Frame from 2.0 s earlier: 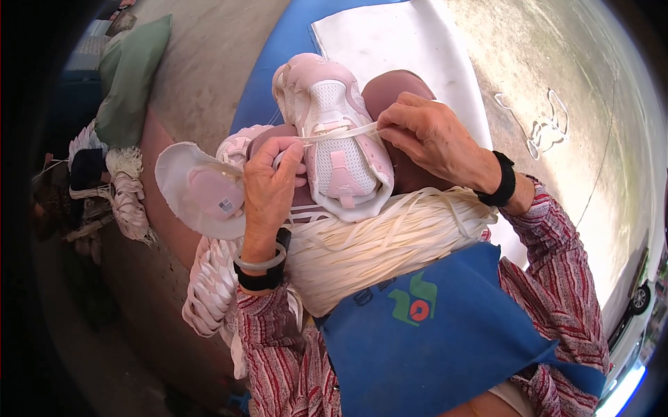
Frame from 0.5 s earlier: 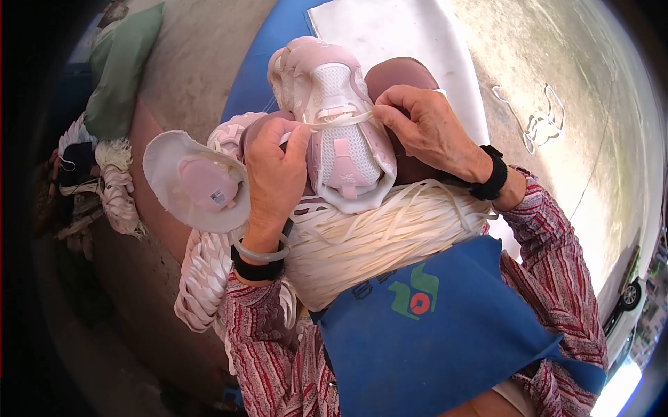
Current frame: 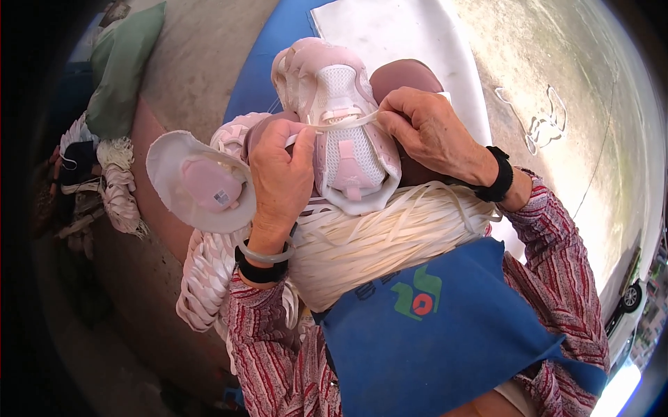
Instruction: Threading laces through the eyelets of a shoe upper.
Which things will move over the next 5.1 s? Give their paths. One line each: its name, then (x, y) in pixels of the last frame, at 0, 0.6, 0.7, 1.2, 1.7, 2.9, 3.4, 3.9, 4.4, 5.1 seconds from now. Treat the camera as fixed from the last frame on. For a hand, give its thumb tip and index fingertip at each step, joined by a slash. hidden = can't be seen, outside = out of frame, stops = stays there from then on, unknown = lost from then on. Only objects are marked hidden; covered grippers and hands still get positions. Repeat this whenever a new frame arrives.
pink and white shoe upper: (344, 133) (345, 128) (345, 129) (341, 130) (344, 115) (347, 123) (352, 119) (350, 109) (348, 106) (345, 95)
flat cream shoelace: (342, 124) (345, 122) (343, 123) (352, 121) (350, 97) (345, 115) (348, 116) (367, 111) (375, 113) (381, 105)
left hand: (308, 130)/(307, 134) (314, 130)/(306, 133) (318, 130)/(311, 132) (323, 160)/(313, 124) (323, 136)/(313, 106) (343, 152)/(327, 119) (347, 150)/(330, 123) (360, 147)/(325, 119) (327, 145)/(319, 122) (324, 136)/(319, 122)
right hand: (386, 115)/(390, 121) (383, 123)/(387, 115) (378, 125)/(384, 117) (374, 161)/(383, 122) (388, 123)/(376, 102) (377, 131)/(381, 126) (379, 129)/(382, 119) (366, 171)/(361, 161) (343, 158)/(349, 150) (332, 143)/(335, 133)

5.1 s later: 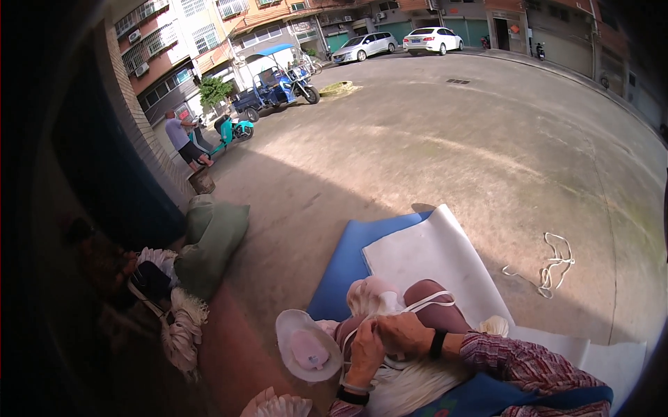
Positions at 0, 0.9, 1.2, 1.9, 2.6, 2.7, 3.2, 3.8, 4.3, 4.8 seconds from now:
pink and white shoe upper: (388, 308) (388, 319) (391, 323) stops
flat cream shoelace: (407, 310) (388, 315) (387, 317) (404, 340) (405, 335) (407, 335) (406, 345) (391, 329) (389, 323) (391, 323)
left hand: (378, 330)/(375, 322) (377, 337)/(372, 322) (376, 339)/(383, 355) (479, 392)/(477, 385) (377, 328)/(377, 321) (378, 327)/(377, 319) (371, 326)/(376, 330) (392, 336)/(403, 338) (382, 330)/(378, 321) (378, 335)/(382, 325)
right hand: (382, 332)/(384, 327) (402, 331)/(405, 331) (418, 404)/(424, 406) (423, 332)/(415, 355) (422, 377)/(417, 385) (422, 375)/(417, 384) (438, 365)/(430, 379) (408, 401)/(405, 397) (398, 320)/(397, 316) (403, 312)/(406, 318)

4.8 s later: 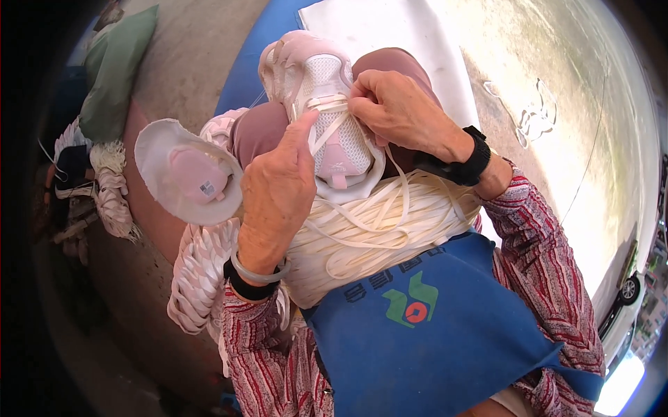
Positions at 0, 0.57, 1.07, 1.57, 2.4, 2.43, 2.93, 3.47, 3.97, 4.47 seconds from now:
flat cream shoelace: (330, 117) (332, 103) (330, 115) (327, 117) (329, 117) (330, 116) (319, 134) (321, 121) (325, 114) (330, 118)
left hand: (304, 141)/(312, 120) (312, 115)/(308, 109) (313, 129)/(310, 121) (312, 151)/(308, 134) (308, 166)/(311, 160) (310, 170)/(311, 165) (366, 190)/(356, 189) (367, 213)/(350, 222) (389, 227)/(368, 239) (310, 123)/(309, 113)
right hand: (356, 99)/(359, 108) (351, 105)/(354, 97) (363, 104)/(355, 104) (356, 108)/(362, 106) (360, 104)/(359, 110) (361, 105)/(360, 110) (339, 130)/(328, 114) (348, 149)/(333, 131) (354, 175)/(335, 160) (353, 184)/(353, 177)

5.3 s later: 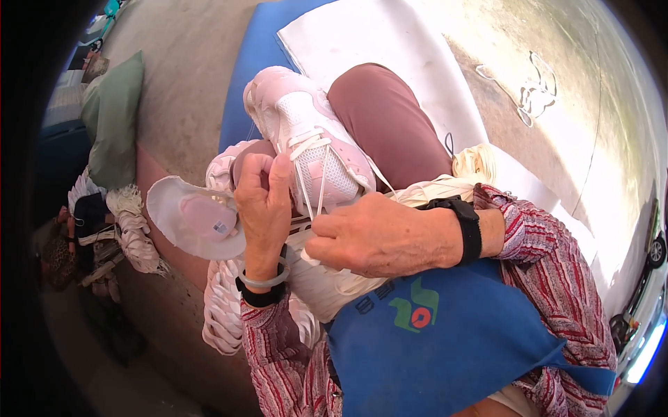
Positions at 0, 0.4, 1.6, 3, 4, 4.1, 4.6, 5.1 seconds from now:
pink and white shoe upper: (315, 146) (311, 147) (299, 152) (316, 155) stops
left hand: (284, 156)/(280, 172) (304, 190)/(330, 186) (335, 246)/(337, 243) (285, 178)/(279, 163) (274, 181)/(272, 174) (269, 179)/(266, 166) (277, 191)/(282, 185) (280, 190)/(285, 184)
right hand: (339, 255)/(334, 245) (335, 332)/(331, 318) (344, 218)/(334, 217) (350, 142)/(349, 133) (399, 97)/(397, 94) (400, 117)/(392, 111) (409, 184)/(394, 166) (391, 180)/(393, 168)

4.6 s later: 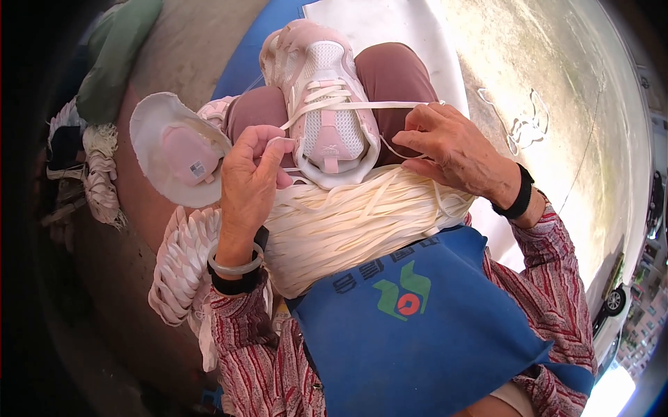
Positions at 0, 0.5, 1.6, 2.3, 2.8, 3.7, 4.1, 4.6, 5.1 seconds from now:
flat cream shoelace: (334, 104) (332, 102) (332, 103) (328, 98) (335, 85) (336, 94) (339, 94) (321, 89) (333, 98)
left hand: (278, 136)/(283, 133) (281, 137)/(285, 134) (295, 112)/(291, 112) (295, 129)/(295, 106) (291, 118)/(295, 94) (319, 140)/(319, 124) (293, 128)/(289, 110) (302, 130)/(294, 111) (340, 202)/(345, 191)
right hand: (412, 163)/(403, 141) (393, 156)/(398, 146) (372, 109)/(372, 104) (360, 104)/(366, 102) (377, 103)/(366, 90) (388, 202)/(386, 200) (332, 146)/(333, 128) (322, 132)/(325, 119) (369, 186)/(375, 177)

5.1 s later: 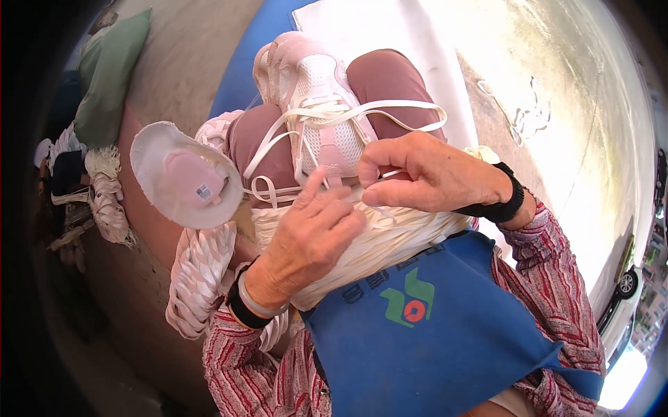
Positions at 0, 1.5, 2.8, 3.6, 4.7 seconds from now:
left hand: (345, 218)/(349, 208) (300, 158)/(296, 150) (303, 141)/(300, 134) (308, 145)/(305, 138) (311, 137)/(311, 129)
right hand: (371, 207)/(376, 196) (362, 145)/(350, 131) (343, 133)/(343, 125) (341, 134)/(339, 126) (344, 141)/(344, 133)

